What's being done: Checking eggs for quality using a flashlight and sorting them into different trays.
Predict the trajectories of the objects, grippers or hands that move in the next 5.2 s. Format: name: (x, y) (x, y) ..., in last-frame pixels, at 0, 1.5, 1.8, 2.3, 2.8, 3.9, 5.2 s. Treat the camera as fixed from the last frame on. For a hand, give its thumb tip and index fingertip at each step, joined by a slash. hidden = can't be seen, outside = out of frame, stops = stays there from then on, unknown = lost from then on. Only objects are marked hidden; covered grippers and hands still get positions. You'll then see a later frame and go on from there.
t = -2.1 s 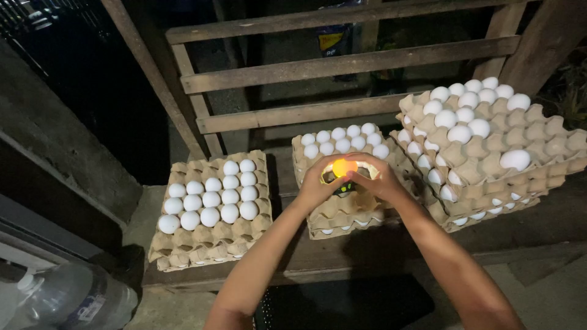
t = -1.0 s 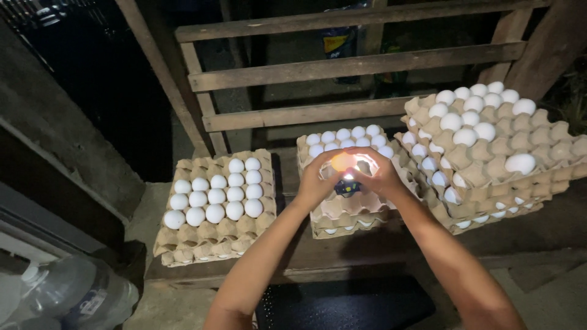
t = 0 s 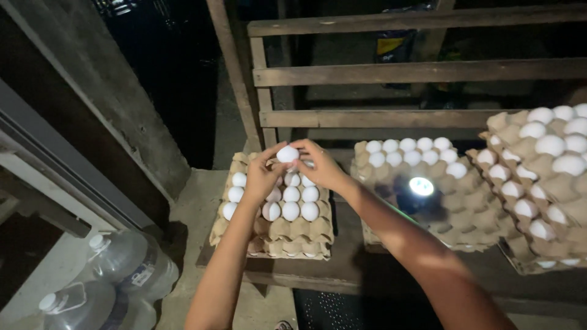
white egg: (287, 154) (282, 164) (283, 166) (287, 170) stops
left hand: (290, 165)/(285, 144) (283, 172)/(282, 159) (282, 173)/(282, 160) (279, 157)/(284, 147) (352, 143)/(356, 130) (465, 178)/(471, 172) (446, 178)/(439, 159)
right hand: (293, 162)/(291, 147) (284, 170)/(280, 156) (284, 171)/(282, 159) (290, 161)/(285, 150) (354, 145)/(356, 135) (451, 183)/(447, 178) (450, 184)/(454, 158)

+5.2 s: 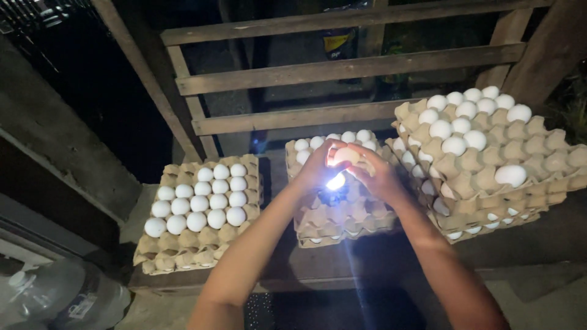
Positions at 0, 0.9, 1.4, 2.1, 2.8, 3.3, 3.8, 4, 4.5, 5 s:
white egg: (345, 157) (334, 177) (333, 177) (336, 178) (338, 178) (337, 178) (335, 178) (334, 177) (298, 172) (205, 165)
left hand: (349, 165)/(344, 147) (336, 189)/(333, 166) (335, 192)/(331, 166) (335, 192)/(333, 166) (337, 188)/(335, 165) (338, 187)/(335, 165) (337, 187)/(335, 163) (336, 187)/(333, 164) (300, 185)/(298, 160) (209, 175)/(207, 155)
right hand: (349, 170)/(349, 145) (342, 188)/(339, 167) (340, 187)/(340, 166) (342, 189)/(339, 165) (339, 190)/(340, 164) (338, 189)/(339, 166) (336, 189)/(337, 168) (335, 189)/(336, 167) (305, 183)/(308, 161) (223, 173)/(224, 155)

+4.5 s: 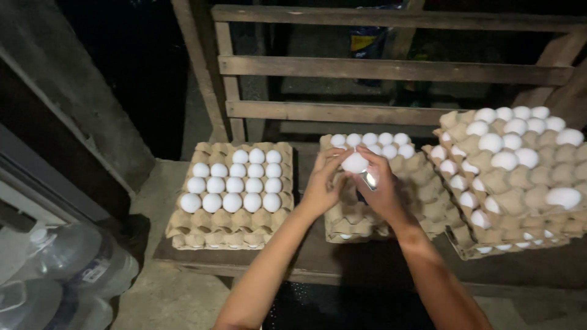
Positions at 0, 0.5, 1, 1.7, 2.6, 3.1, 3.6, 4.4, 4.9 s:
white egg: (355, 162) (253, 144) (213, 144) (218, 154) (224, 153) stops
left hand: (347, 176)/(352, 151) (252, 155)/(253, 135) (211, 152)/(215, 138) (215, 162)/(219, 149) (225, 142)/(228, 129) (294, 128)/(299, 121) (356, 147)/(358, 137) (351, 157)/(347, 142) (355, 157)/(350, 139)
right hand: (353, 175)/(361, 153) (264, 155)/(266, 137) (223, 150)/(218, 136) (222, 159)/(220, 147) (235, 137)/(229, 125) (301, 121)/(296, 117) (361, 137)/(355, 134) (355, 156)/(350, 140) (358, 156)/(353, 136)

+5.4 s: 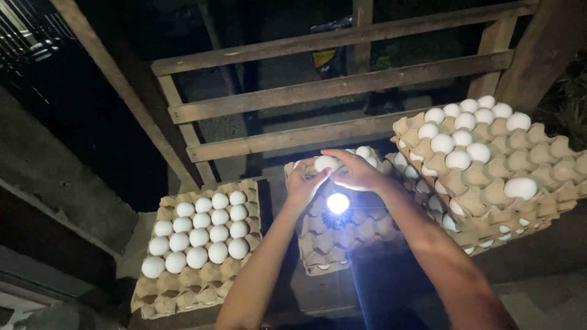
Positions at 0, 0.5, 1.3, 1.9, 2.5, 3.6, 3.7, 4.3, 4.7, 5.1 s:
white egg: (326, 165) (330, 186) (332, 197) (331, 199) (332, 200) (330, 201) (330, 201) (329, 202) (271, 198) (180, 210)
left hand: (329, 171)/(319, 161) (336, 197)/(324, 175) (336, 206)/(326, 183) (335, 206)/(328, 182) (335, 208)/(329, 185) (333, 207)/(328, 183) (332, 206)/(328, 183) (335, 206)/(329, 183) (293, 197)/(285, 173) (213, 207)/(198, 190)
right hand: (333, 178)/(324, 151) (333, 198)/(327, 176) (343, 208)/(331, 184) (336, 210)/(329, 185) (335, 211)/(329, 186) (338, 209)/(330, 184) (340, 209)/(331, 183) (340, 209)/(331, 185) (288, 201)/(284, 180) (217, 211)/(202, 195)

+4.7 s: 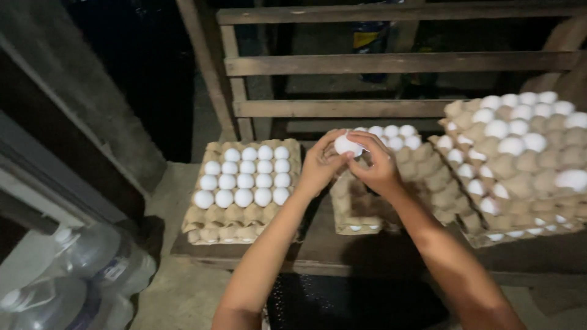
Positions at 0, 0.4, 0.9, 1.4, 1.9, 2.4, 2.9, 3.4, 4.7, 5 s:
white egg: (348, 145) (247, 146) (209, 147) (216, 154) (217, 156) (235, 154) stops
white egg: (350, 146) (350, 146) (350, 146) (350, 146) (350, 146) (350, 146) (350, 146) (365, 145) (401, 156) (404, 160)
left hand: (350, 156)/(344, 132) (265, 156)/(253, 138) (224, 157)/(215, 144) (232, 164)/(222, 150) (229, 162)/(228, 152) (242, 145)/(227, 140) (339, 143)/(338, 133) (355, 161)/(360, 142) (396, 169)/(388, 149) (397, 174)/(390, 153)
right hand: (348, 157)/(349, 136) (271, 159)/(261, 142) (241, 159)/(222, 145) (244, 161)/(225, 151) (242, 161)/(226, 151) (261, 142)/(246, 127) (359, 112)/(354, 108) (370, 146)/(365, 141) (403, 171)/(398, 148) (408, 172)/(400, 151)

